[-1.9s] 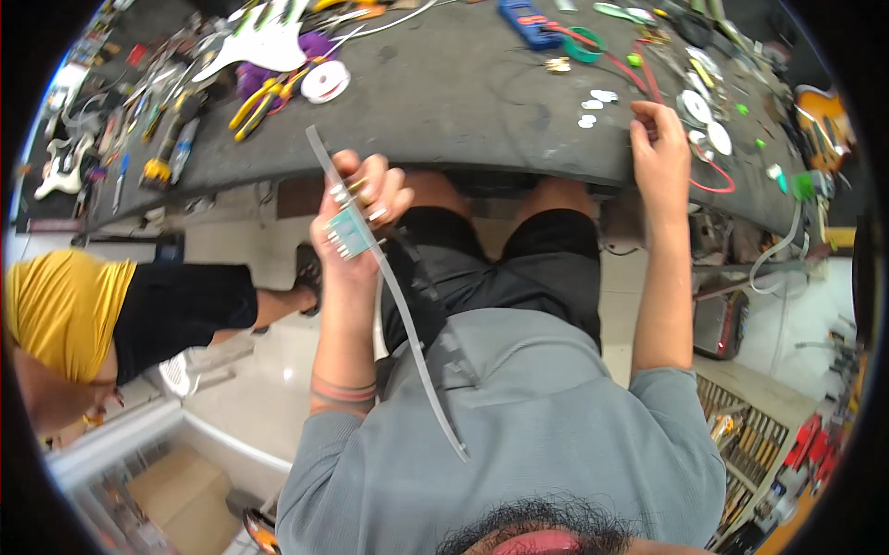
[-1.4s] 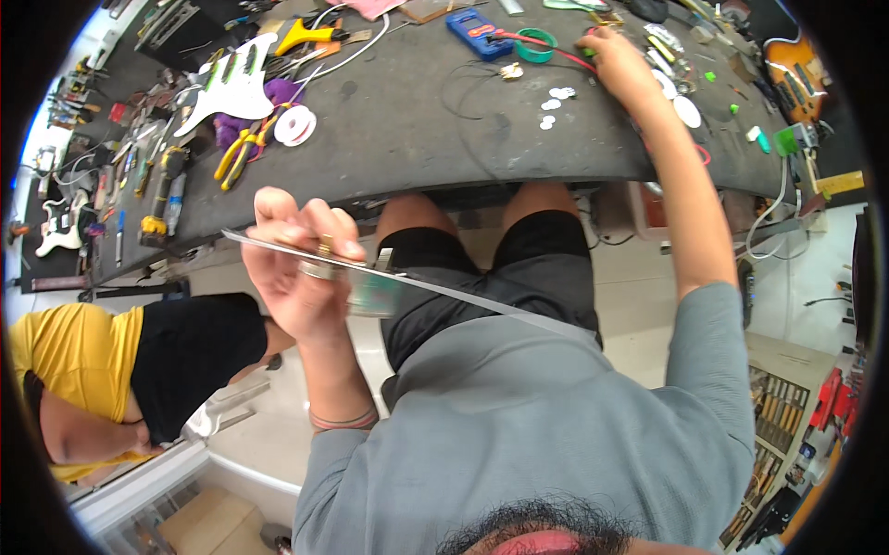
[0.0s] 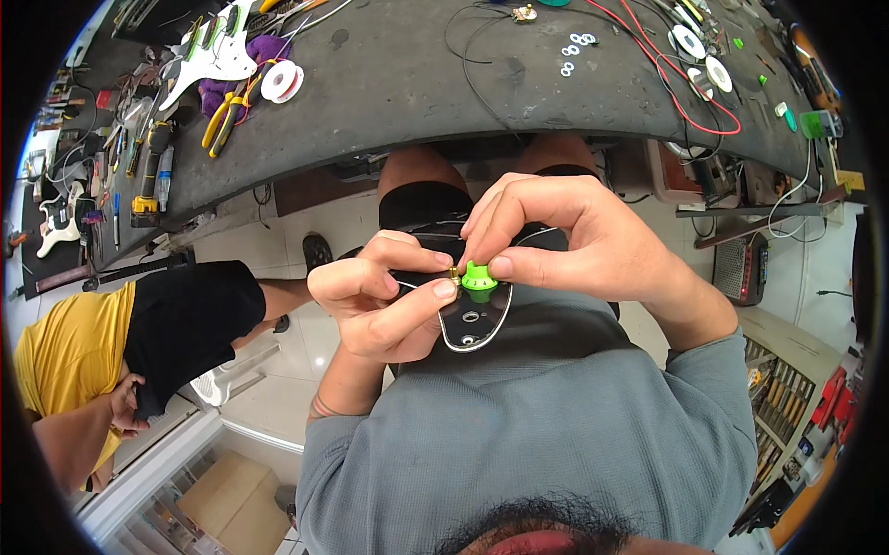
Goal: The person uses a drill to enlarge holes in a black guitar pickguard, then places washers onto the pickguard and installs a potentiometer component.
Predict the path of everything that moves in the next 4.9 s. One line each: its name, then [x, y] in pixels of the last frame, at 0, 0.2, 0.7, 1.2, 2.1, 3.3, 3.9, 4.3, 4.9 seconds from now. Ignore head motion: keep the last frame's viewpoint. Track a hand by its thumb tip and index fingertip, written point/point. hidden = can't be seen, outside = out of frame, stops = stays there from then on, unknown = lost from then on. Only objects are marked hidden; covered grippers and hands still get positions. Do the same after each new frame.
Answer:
black guitar pickguard: [479, 298] [476, 270] [490, 270] [468, 274] [491, 227] [478, 234] [474, 237] [478, 234] [453, 259]
green control knob: [478, 277] [484, 240] [480, 226] [602, 18] hidden hidden hidden [611, 21] [611, 21]
brass-shaft potentiometer: [454, 276] [456, 278] [474, 269] [423, 280] [468, 260] [529, 299] [521, 296] [524, 309] [531, 332]
small metal washer: hidden hidden hidden hidden hidden [536, 250] [521, 291] [525, 307] [531, 334]
left hand: [459, 277]/[453, 289] [463, 278]/[455, 289] [484, 276]/[478, 282] [431, 288]/[411, 276] [472, 281]/[452, 262] [515, 300]/[496, 312] [514, 302]/[524, 304] [526, 312]/[496, 319] [525, 337]/[464, 367]
right hand: [498, 271]/[494, 267] [499, 226]/[493, 231] [500, 196]/[484, 211] [610, 25]/[612, 20] [603, 36]/[603, 29] [552, 251]/[543, 236] [545, 289]/[538, 280] [544, 307]/[538, 302] [565, 303]/[550, 291]

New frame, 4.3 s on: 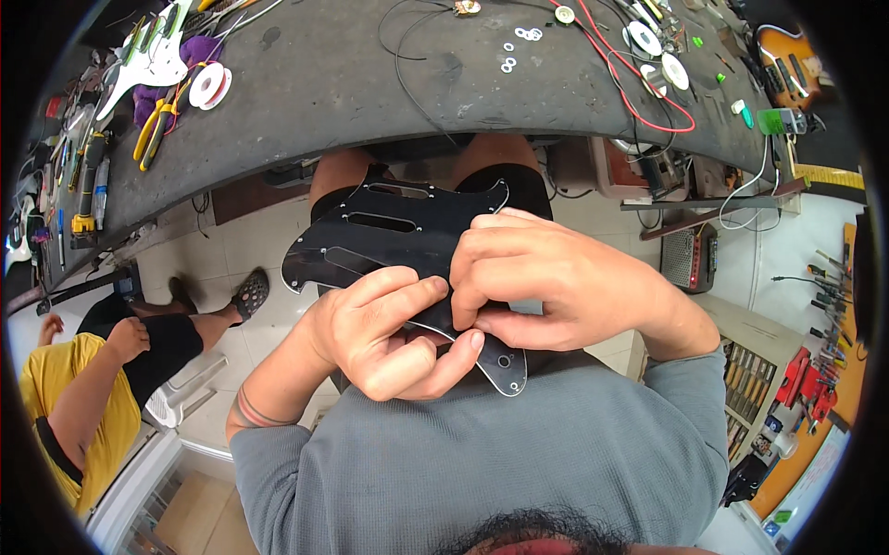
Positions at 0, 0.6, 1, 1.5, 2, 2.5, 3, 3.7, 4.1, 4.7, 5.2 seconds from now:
black guitar pickguard: [410, 247] [380, 282] [295, 285] [300, 230] [298, 212] [302, 214] [300, 212] [305, 211] stops
brass-shaft potentiometer: [463, 326] [471, 355] [435, 346] [412, 271] stops
small metal washer: [463, 326] [471, 356] [432, 351] [409, 277] hidden hidden hidden hidden hidden hidden hidden
left hand: [466, 329]/[434, 338] [465, 359]/[403, 395] [406, 359]/[410, 383] [395, 290]/[414, 301] [389, 281]/[412, 290] [385, 282]/[403, 295] [391, 277]/[414, 290] [396, 275]/[403, 293] [401, 279]/[406, 295] [395, 270]/[405, 295] [400, 271]/[406, 295]
right hand: [485, 325]/[477, 321] [506, 324]/[489, 315] [515, 69]/[514, 60] [484, 108]/[478, 98] [406, 266]/[395, 255] [427, 269]/[414, 259] [427, 276]/[419, 249] [444, 275]/[421, 259] [438, 278]/[413, 260] [433, 276]/[420, 255] [440, 273]/[443, 258]

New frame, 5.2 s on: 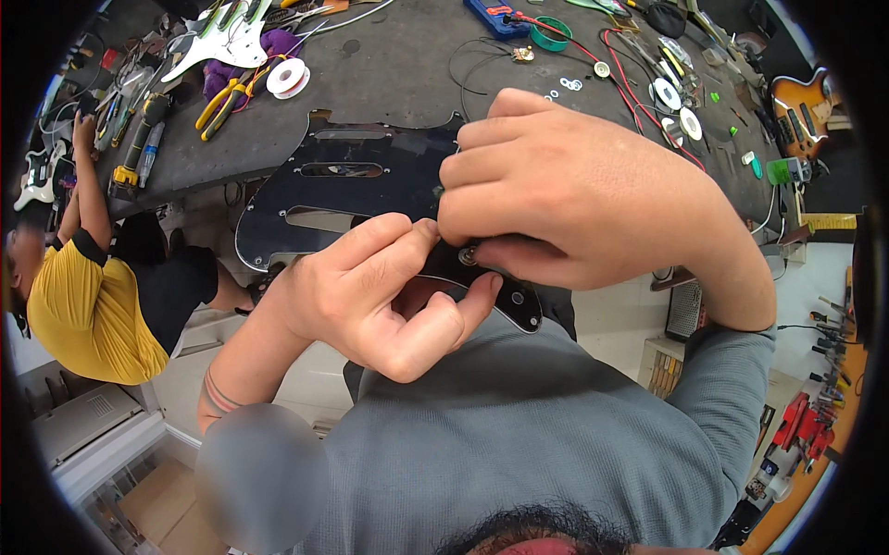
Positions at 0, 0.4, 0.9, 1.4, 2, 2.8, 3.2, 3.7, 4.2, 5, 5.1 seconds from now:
black guitar pickguard: [386, 194] [389, 199] [388, 197] [566, 250] [496, 267] [515, 296] [510, 308] [515, 299] [401, 243] [352, 202] [361, 210]
brass-shaft potentiometer: [467, 255] [464, 260] [466, 263] [473, 212] [480, 149] [497, 185] [497, 194] [501, 191] [344, 139] [304, 126] [315, 129]
solder wire spool: [682, 126] [682, 126] [682, 126] [682, 126] [682, 126] [682, 126] [682, 126] [682, 126] [682, 126] [705, 140] [708, 143]
left hand: [452, 259]/[455, 278] [453, 261]/[435, 293] [457, 262]/[404, 309] [467, 263]/[466, 213] [482, 151]/[483, 109] [492, 192]/[499, 115] [490, 202]/[506, 124] [496, 204]/[511, 125] [334, 153]/[332, 110] [307, 135]/[303, 100] [322, 137]/[319, 104]
right hand: [492, 256]/[498, 240] [493, 259]/[499, 244] [497, 264]/[500, 252] [514, 202]/[468, 187] [489, 157]/[471, 117] [514, 170]/[500, 145] [510, 192]/[499, 172] [519, 164]/[478, 176] [633, 124]/[629, 124] [700, 132]/[713, 126] [698, 142]/[717, 133]

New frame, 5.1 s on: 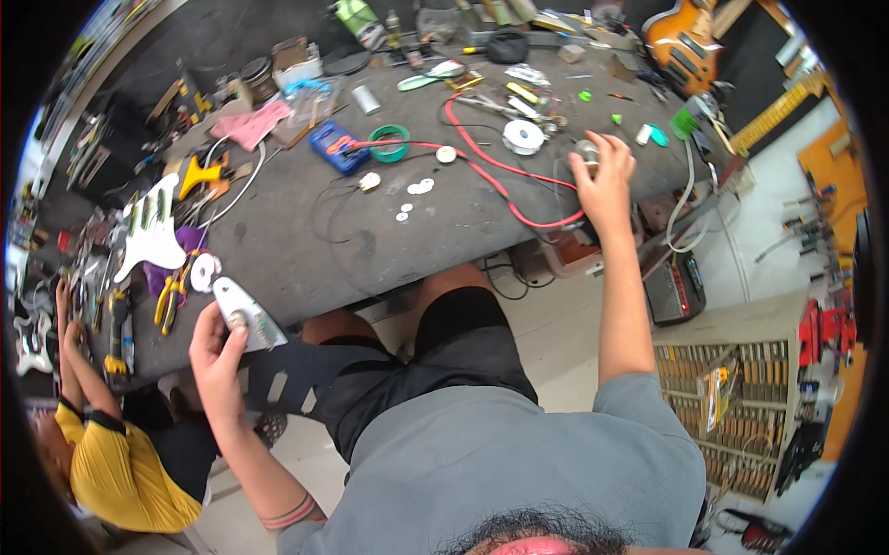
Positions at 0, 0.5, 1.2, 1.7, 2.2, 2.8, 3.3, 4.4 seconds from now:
black guitar pickguard: [294, 372] [307, 372] [324, 383] [321, 379] [318, 375] [324, 349] [312, 356] [326, 375]
brass-shaft potentiometer: [236, 321] [274, 321] [289, 336] [283, 336] [277, 335] [281, 304] [279, 311] [291, 331]
solder wire spool: [586, 154] [587, 144] [573, 132] stops
left hand: [243, 328]/[232, 297] [281, 328]/[276, 308] [297, 347]/[291, 329] [285, 345]/[280, 328] [279, 343]/[271, 322] [286, 315]/[277, 298] [285, 322]/[282, 303] [283, 343]/[279, 326]
right hand: [577, 158]/[593, 136] [591, 147]/[593, 127] [603, 119]/[590, 105] [342, 465]/[315, 452] [374, 276]/[380, 265] [419, 236]/[414, 226] [461, 96]/[469, 86] [429, 240]/[431, 233]

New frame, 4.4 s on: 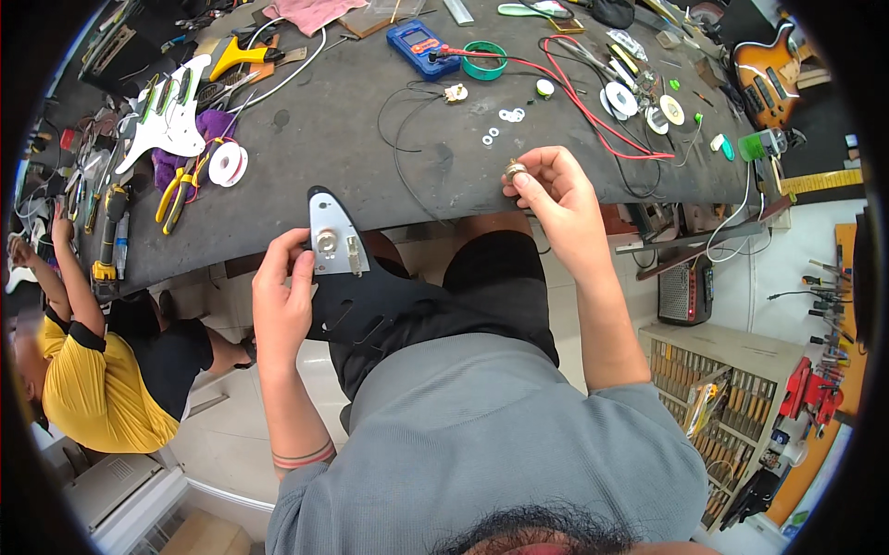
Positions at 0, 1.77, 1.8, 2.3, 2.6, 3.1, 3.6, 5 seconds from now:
black guitar pickguard: [356, 298] [326, 289] [326, 289] [326, 289] [326, 289] [326, 289] [326, 289] [347, 293]
brass-shaft potentiometer: [515, 172] [464, 247] [465, 249] [465, 257] [458, 260] [456, 271] [463, 278] [320, 218]
left hand: [312, 255]/[309, 234] [451, 257]/[457, 240] [454, 257]/[459, 239] [456, 261]/[459, 243] [449, 260]/[454, 243] [443, 266]/[445, 252] [448, 285]/[447, 260] [317, 226]/[311, 211]
right hand: [518, 174]/[518, 167] [515, 170]/[503, 161] [508, 180]/[497, 170] [483, 235]/[473, 226] [483, 247]/[465, 236] [471, 262]/[459, 245] [473, 274]/[468, 269] [339, 208]/[332, 190]

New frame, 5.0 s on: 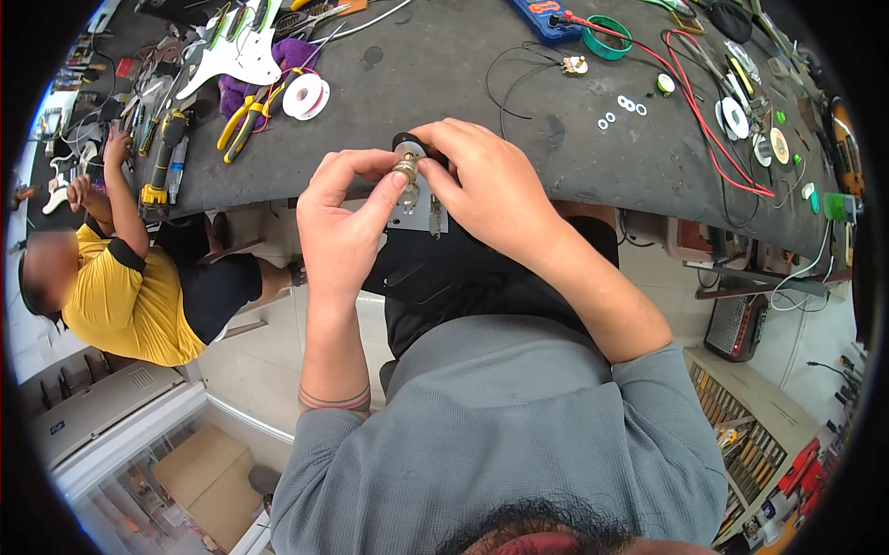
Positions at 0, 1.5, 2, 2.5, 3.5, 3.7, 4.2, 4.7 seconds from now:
black guitar pickguard: [420, 253] [472, 315] [453, 298] [449, 289] [441, 307] [414, 289] [386, 296] [400, 316]
brass-shaft potentiometer: [407, 198] hidden [450, 241] [448, 230] hidden hidden hidden hidden
brass-shaft potentiometer: [406, 169] [484, 248] [469, 195] [469, 186] [410, 286] [341, 281] [306, 304] [330, 332]
small metal washer: hidden hidden hidden hidden [666, 153] [623, 176] [463, 264] [316, 345]
left hand: [401, 178]/[396, 160] [479, 259]/[471, 245] [433, 201]/[440, 182] [439, 197]/[449, 184] [417, 301]/[391, 260] [353, 294]/[333, 250] [317, 317]/[297, 279] [344, 350]/[321, 314]
right hand: [429, 162]/[423, 141] [508, 219]/[491, 207] [487, 182]/[461, 175] [486, 172]/[460, 165] [466, 254]/[440, 227] [632, 110]/[630, 91] [644, 94]/[647, 89] [350, 315]/[346, 305]

